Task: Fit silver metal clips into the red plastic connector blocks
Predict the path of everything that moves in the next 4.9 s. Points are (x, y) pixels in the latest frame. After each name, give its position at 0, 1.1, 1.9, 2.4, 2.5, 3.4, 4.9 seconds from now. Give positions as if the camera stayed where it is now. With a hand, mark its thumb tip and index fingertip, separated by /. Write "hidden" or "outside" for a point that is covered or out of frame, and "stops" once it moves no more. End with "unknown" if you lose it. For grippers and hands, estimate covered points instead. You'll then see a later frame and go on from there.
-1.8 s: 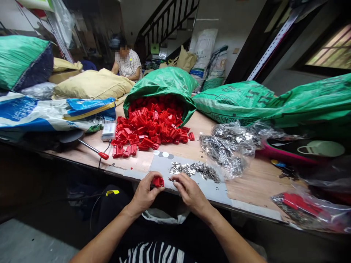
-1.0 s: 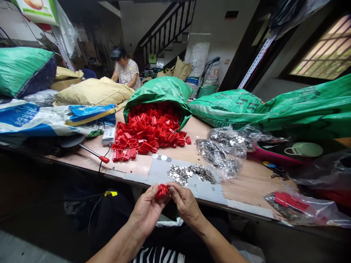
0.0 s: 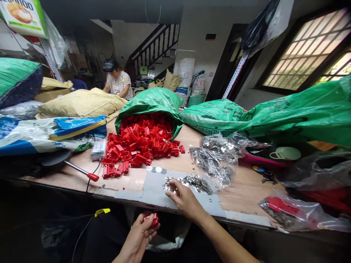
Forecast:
red plastic connector block: hidden hidden hidden hidden hidden (144, 199) (155, 227)
left hand: (153, 214)/(151, 215) (154, 223)/(148, 216) (151, 222)/(148, 217) (151, 222)/(147, 219) (151, 222)/(147, 219) (146, 218)/(143, 204) (159, 226)/(156, 213)
right hand: (167, 192)/(167, 187) (158, 166)/(151, 155) (145, 142)/(146, 129) (142, 156)/(140, 148) (142, 157)/(140, 149) (146, 195)/(144, 195) (196, 191)/(192, 188)

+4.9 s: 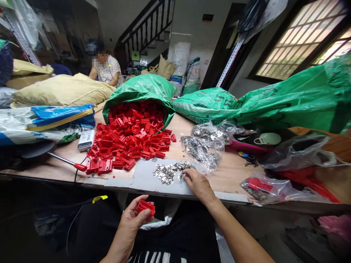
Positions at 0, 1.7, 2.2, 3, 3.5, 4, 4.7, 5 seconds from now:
red plastic connector block: (145, 209) hidden hidden (149, 213) (146, 207) (147, 195) (147, 199) (148, 201)
right hand: (186, 176)/(182, 173) (291, 182)/(287, 180) (295, 192)/(292, 192) (229, 169)/(226, 168) (181, 174)/(179, 175) (164, 188)/(164, 190) (157, 195)/(154, 197) (158, 197)/(155, 199)

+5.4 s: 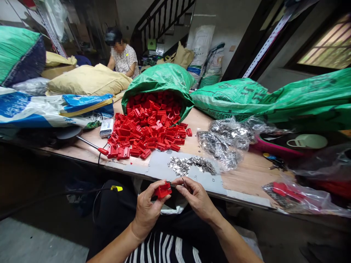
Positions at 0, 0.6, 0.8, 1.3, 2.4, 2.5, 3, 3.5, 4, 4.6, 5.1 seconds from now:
red plastic connector block: (163, 191) (166, 196) (166, 199) (167, 202) (156, 183) (156, 183) (162, 187) (163, 188) (162, 185) (165, 183) (162, 174)
small yellow-handled pick tool: hidden (180, 188) (179, 189) (179, 195) hidden hidden (176, 176) (177, 180) (178, 177) (176, 179) (171, 177)
left hand: (167, 195)/(165, 182) (169, 200)/(169, 188) (168, 201)/(171, 190) (172, 209)/(172, 195) (162, 186)/(159, 178) (162, 186)/(159, 178) (167, 190)/(165, 181) (167, 191)/(167, 182) (167, 189)/(165, 180) (170, 189)/(169, 176) (164, 179)/(167, 168)
right hand: (177, 185)/(173, 185) (172, 191)/(175, 190) (171, 193)/(174, 191) (173, 202)/(174, 196) (177, 163)/(173, 163) (175, 165)/(173, 167) (167, 178)/(170, 181) (167, 181)/(167, 181) (172, 179)/(171, 180) (169, 182)/(172, 183) (174, 178)/(170, 175)

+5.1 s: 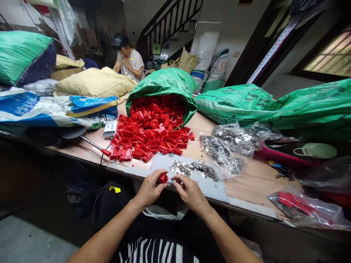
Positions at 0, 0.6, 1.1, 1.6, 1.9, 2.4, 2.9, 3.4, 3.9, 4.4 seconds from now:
red plastic connector block: (163, 178) (163, 179) (164, 180) (162, 182) (166, 188) (166, 191) (165, 192) (162, 190) (163, 195) hidden
left hand: (165, 183)/(169, 172) (167, 184)/(171, 175) (166, 185)/(171, 177) (167, 188)/(168, 179) (164, 183)/(162, 187) (162, 184)/(165, 184) (162, 186)/(165, 185) (159, 184)/(159, 188) (162, 191)/(159, 197) (167, 202)/(164, 190)
right hand: (175, 183)/(171, 179) (176, 186)/(170, 184) (176, 187)/(170, 186) (179, 185)/(174, 184) (176, 193)/(170, 180) (173, 193)/(165, 183) (173, 192)/(165, 187) (173, 187)/(173, 194) (191, 199)/(190, 200) (220, 182)/(212, 181)

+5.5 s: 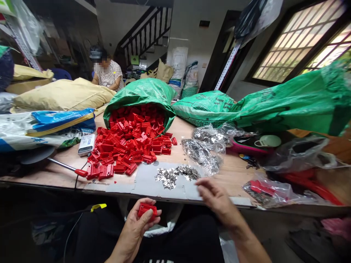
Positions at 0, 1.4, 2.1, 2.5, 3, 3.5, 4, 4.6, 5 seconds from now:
red plastic connector block: (148, 211) (153, 211) (152, 207) (150, 202) (153, 203) (153, 206) (157, 217) (155, 216) (146, 205)
left hand: (154, 208)/(152, 202) (158, 211)/(153, 201) (158, 210)/(151, 198) (157, 207)/(152, 194) (158, 207)/(155, 192) (158, 211)/(155, 196) (160, 220)/(163, 207) (159, 223)/(157, 208) (149, 207)/(147, 192)
right hand: (196, 188)/(193, 186) (191, 176)/(189, 177) (191, 177)/(189, 177) (194, 176)/(193, 176) (163, 198)/(160, 199) (165, 196)/(164, 198) (162, 212)/(167, 208) (165, 216)/(164, 210) (166, 181)/(164, 182)

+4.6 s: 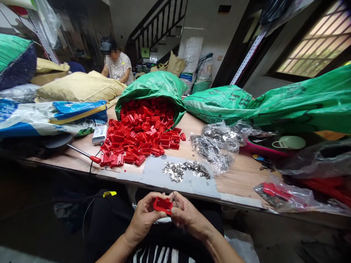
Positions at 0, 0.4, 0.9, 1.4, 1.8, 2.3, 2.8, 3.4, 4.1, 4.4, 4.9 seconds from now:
red plastic connector block: (162, 205) (154, 194) (154, 192) (157, 186) (160, 190) (155, 183) (157, 181) (157, 181) (154, 183) (158, 189) (158, 193)
small yellow-handled pick tool: (175, 200) hidden hidden hidden hidden (165, 187) (164, 186) (163, 185) (167, 183) hidden hidden
left hand: (166, 212)/(165, 199) (158, 196)/(155, 183) (156, 192)/(153, 178) (158, 186)/(156, 172) (161, 190)/(159, 176) (160, 188)/(158, 177) (160, 186)/(163, 173) (161, 188)/(163, 175) (161, 189)/(160, 178) (157, 183)/(156, 186) (154, 184)/(160, 187)
right hand: (173, 206)/(172, 202) (173, 174)/(172, 176) (172, 169)/(171, 170) (166, 185)/(166, 188) (165, 199)/(165, 194) (170, 186)/(164, 182) (168, 186)/(164, 186) (168, 186)/(164, 186) (169, 184)/(166, 184) (167, 195)/(162, 184) (165, 195)/(158, 188)

